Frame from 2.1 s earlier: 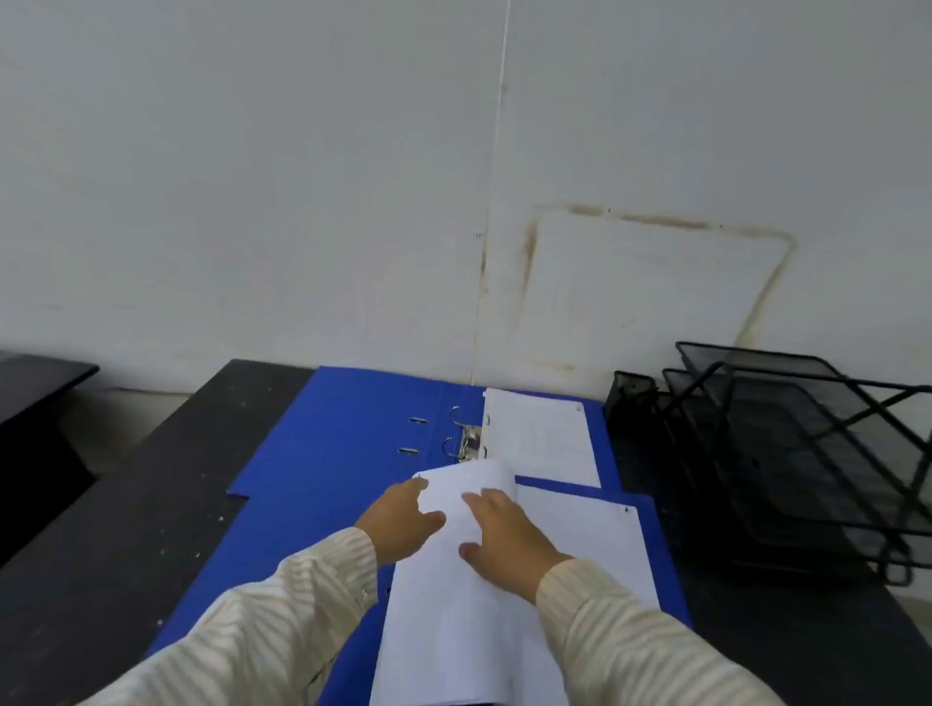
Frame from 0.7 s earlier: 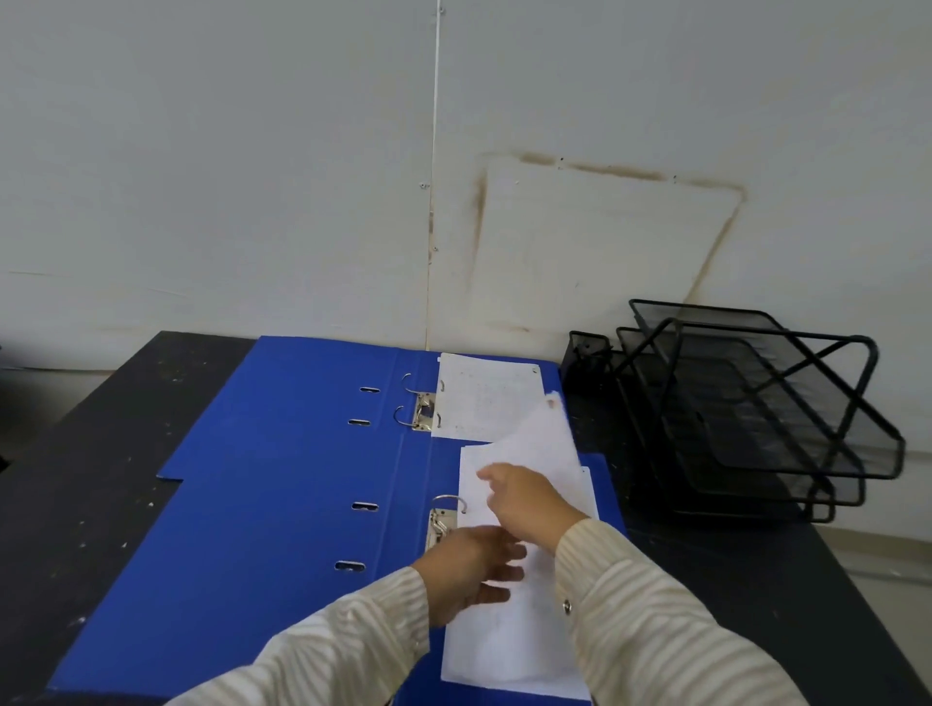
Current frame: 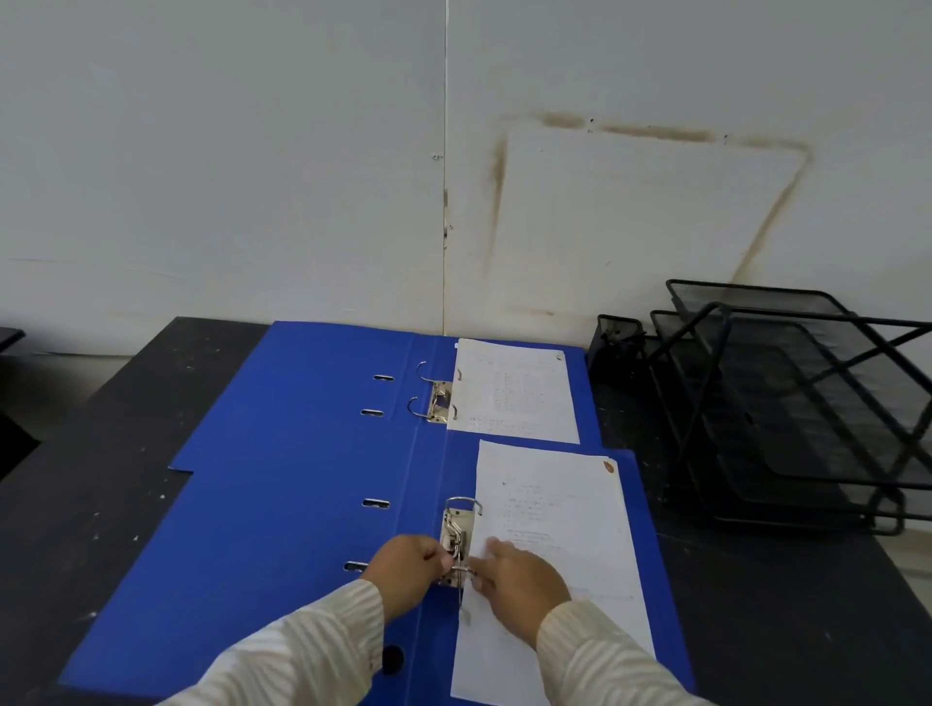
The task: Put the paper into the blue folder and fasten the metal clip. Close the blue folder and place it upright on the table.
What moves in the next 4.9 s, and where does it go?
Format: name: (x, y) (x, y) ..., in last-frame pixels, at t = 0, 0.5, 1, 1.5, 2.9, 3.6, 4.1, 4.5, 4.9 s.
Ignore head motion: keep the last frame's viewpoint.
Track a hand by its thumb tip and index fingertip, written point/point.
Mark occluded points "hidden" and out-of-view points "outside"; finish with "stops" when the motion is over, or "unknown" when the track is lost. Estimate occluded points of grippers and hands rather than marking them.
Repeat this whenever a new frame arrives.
blue lever arch folder: (415, 568) (415, 568) (415, 568) (412, 557) (486, 574) (529, 569) (523, 566) (520, 570) (527, 568)
left hand: (448, 552)/(449, 571) (453, 562)/(453, 483) (422, 566)/(407, 499) (228, 542)/(178, 514) (504, 497)/(513, 449) (498, 581)/(464, 513) (477, 570)/(459, 503) (450, 463)/(435, 430) (452, 454)/(432, 424)
right hand: (479, 569)/(471, 562) (463, 583)/(484, 491) (409, 556)/(451, 473) (329, 591)/(359, 527) (540, 484)/(501, 438) (644, 604)/(655, 563) (511, 571)/(524, 522) (468, 524)/(474, 480) (462, 525)/(470, 482)

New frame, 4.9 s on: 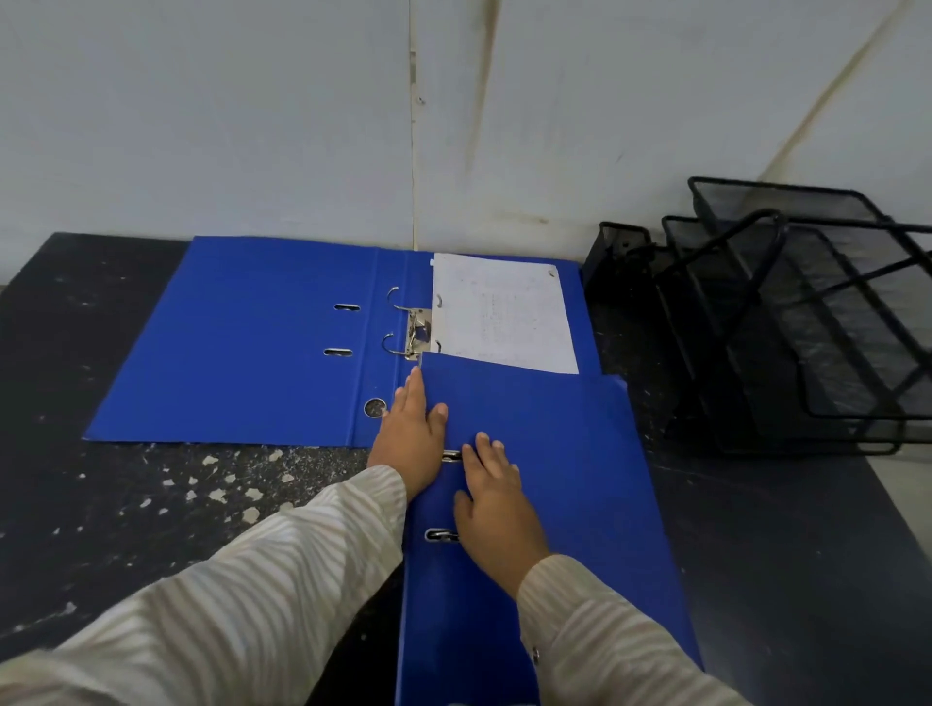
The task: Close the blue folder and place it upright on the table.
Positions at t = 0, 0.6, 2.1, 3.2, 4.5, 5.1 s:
left hand: (441, 401)/(415, 365) (440, 400)/(411, 369) (455, 448)/(417, 374) (462, 446)/(408, 370) (463, 528)/(408, 436) (463, 529)/(450, 430)
right hand: (462, 485)/(466, 434) (467, 551)/(463, 474) (467, 512)/(481, 442) (462, 511)/(479, 443) (486, 542)/(482, 472) (484, 544)/(482, 473)

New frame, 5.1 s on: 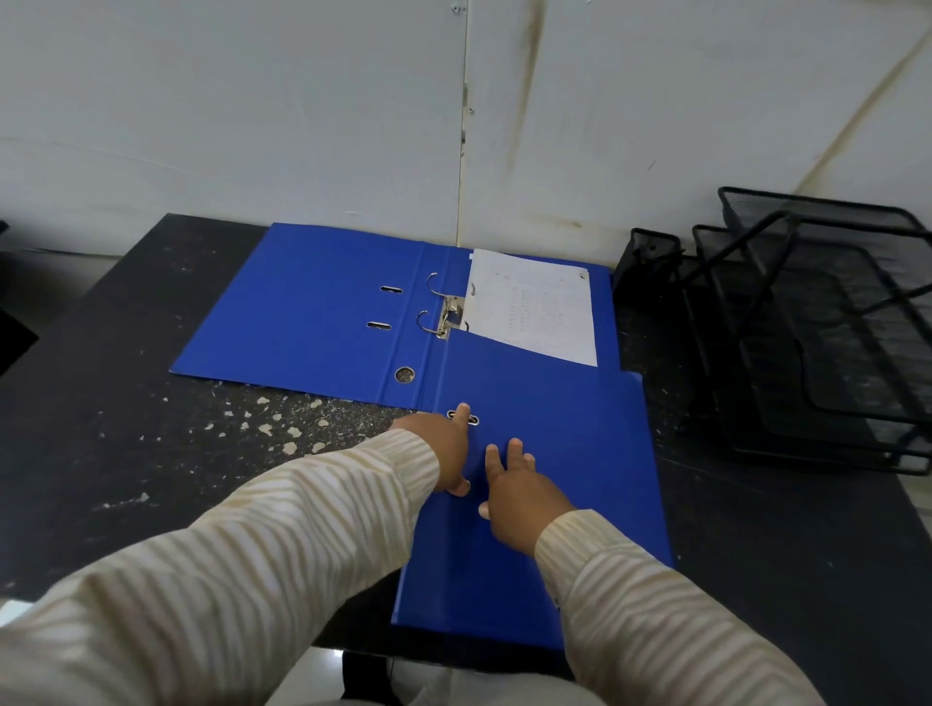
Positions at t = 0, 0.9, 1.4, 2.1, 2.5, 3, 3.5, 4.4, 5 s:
blue lever arch folder: (536, 477) (532, 478) (539, 482) (538, 485) (511, 369) (518, 368) (551, 381) (459, 191) (34, 160)
left hand: (468, 482)/(467, 395) (477, 412)/(436, 412) (486, 466)/(445, 467) (480, 448)/(476, 437) (455, 444)/(464, 357) (485, 509)/(484, 415) (522, 533)/(519, 431) (457, 402)/(460, 318) (94, 311)/(87, 234)
right hand: (486, 499)/(492, 438) (487, 502)/(511, 448) (493, 510)/(528, 469) (469, 477)/(528, 448) (399, 445)/(525, 373) (457, 507)/(507, 416) (477, 504)/(543, 409) (427, 393)/(462, 261) (45, 304)/(64, 197)

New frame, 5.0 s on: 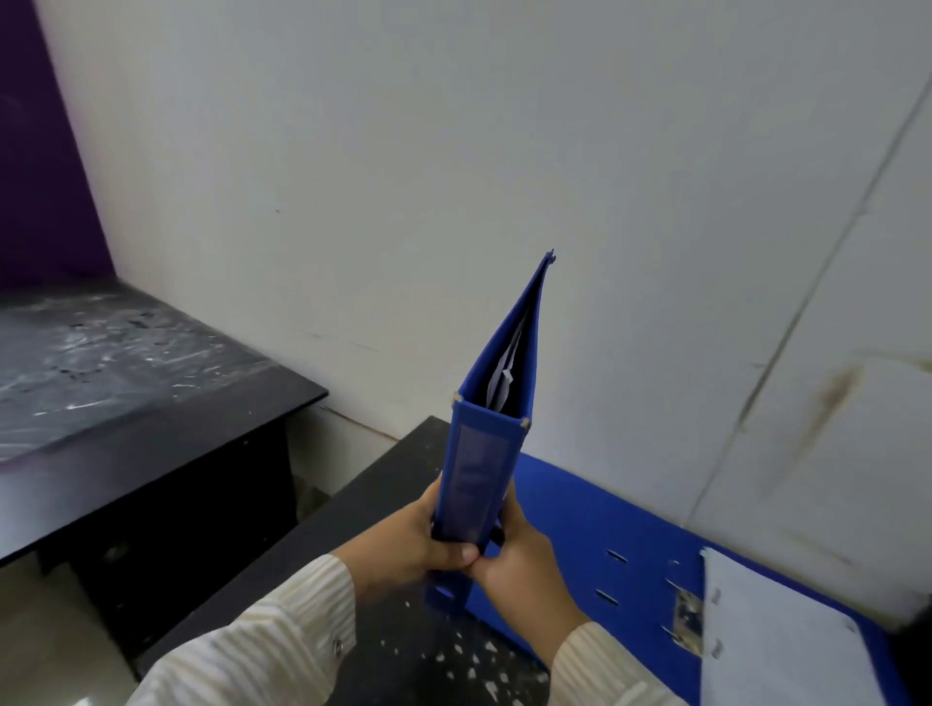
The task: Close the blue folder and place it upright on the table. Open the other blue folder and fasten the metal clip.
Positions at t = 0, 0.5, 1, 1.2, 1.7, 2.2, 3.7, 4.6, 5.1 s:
blue lever arch folder: (488, 437) (431, 435) (433, 430) (436, 428) (445, 425) (446, 423) (411, 409) stops
left hand: (476, 556)/(480, 483) (412, 489)/(412, 445) (405, 477)/(410, 436) (404, 471)/(411, 429) (408, 462)/(416, 422) (409, 458)/(415, 419) (567, 617)/(574, 606) (697, 615)/(706, 635) (710, 628)/(712, 632)
right hand: (452, 540)/(486, 459) (382, 479)/(425, 425) (386, 469)/(422, 419) (390, 468)/(422, 418) (395, 461)/(431, 413) (397, 458)/(430, 411) (631, 603)/(624, 583) (713, 649)/(713, 615) (744, 655)/(723, 623)

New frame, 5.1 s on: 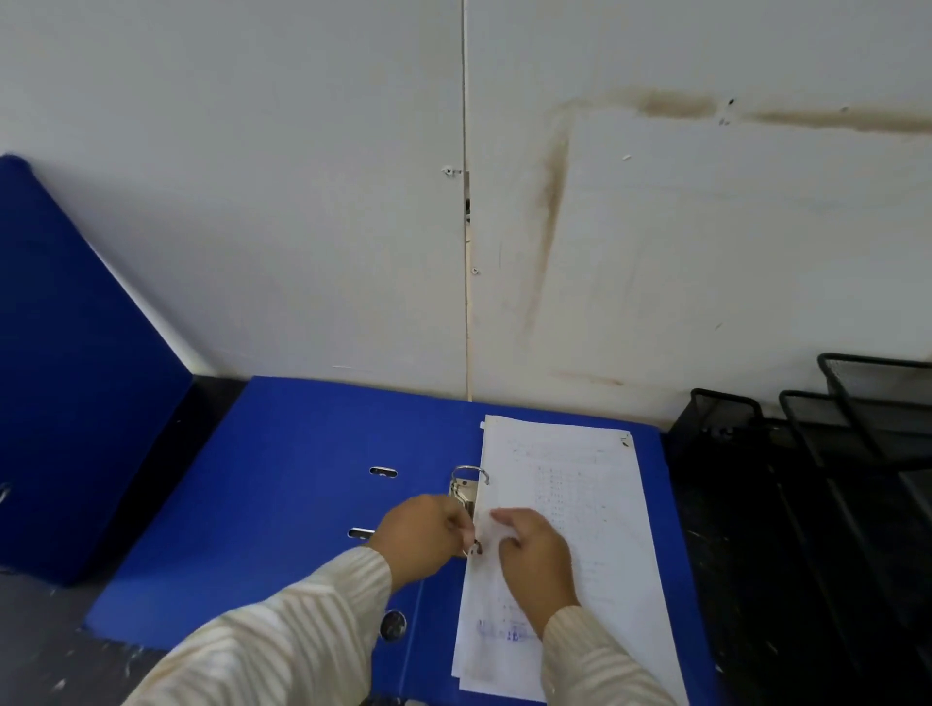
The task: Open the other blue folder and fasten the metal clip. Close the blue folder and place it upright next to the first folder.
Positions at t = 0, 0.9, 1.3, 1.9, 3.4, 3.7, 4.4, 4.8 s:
blue lever arch folder: (415, 527) (415, 527) (415, 527) (415, 527) (396, 517) (358, 555) (510, 518) (543, 532)
left hand: (467, 528)/(469, 532) (461, 455)/(459, 471) (463, 506)/(453, 472) (373, 592)/(354, 529) (18, 550)/(39, 538) (36, 532)/(61, 515) (462, 557)/(459, 508) (478, 540)/(437, 487)
right hand: (512, 535)/(493, 506) (488, 471)/(487, 482) (487, 530)/(475, 513) (422, 592)/(424, 563) (266, 588)/(312, 535) (121, 497)/(189, 438) (577, 531)/(571, 452) (727, 584)/(700, 549)

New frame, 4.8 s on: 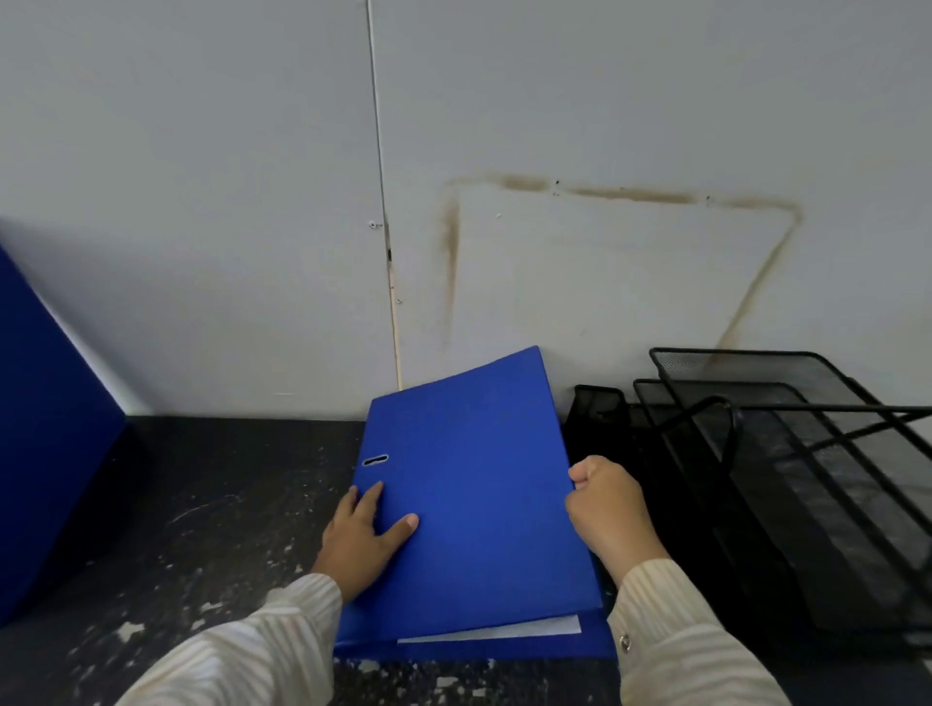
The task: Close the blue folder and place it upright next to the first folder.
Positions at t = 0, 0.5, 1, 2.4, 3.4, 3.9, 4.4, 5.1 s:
left hand: (414, 514)/(377, 482) (432, 540)/(393, 487) (376, 454)/(383, 451) (393, 462)/(378, 438) (401, 471)/(387, 451) (394, 449)/(392, 448) (404, 454)/(382, 412) (403, 454)/(368, 421)
right hand: (589, 503)/(574, 486) (540, 558)/(554, 533) (419, 500)/(424, 470) (406, 500)/(414, 463) (408, 515)/(411, 471) (403, 510)/(411, 467) (404, 497)/(412, 457) (405, 525)/(418, 476)

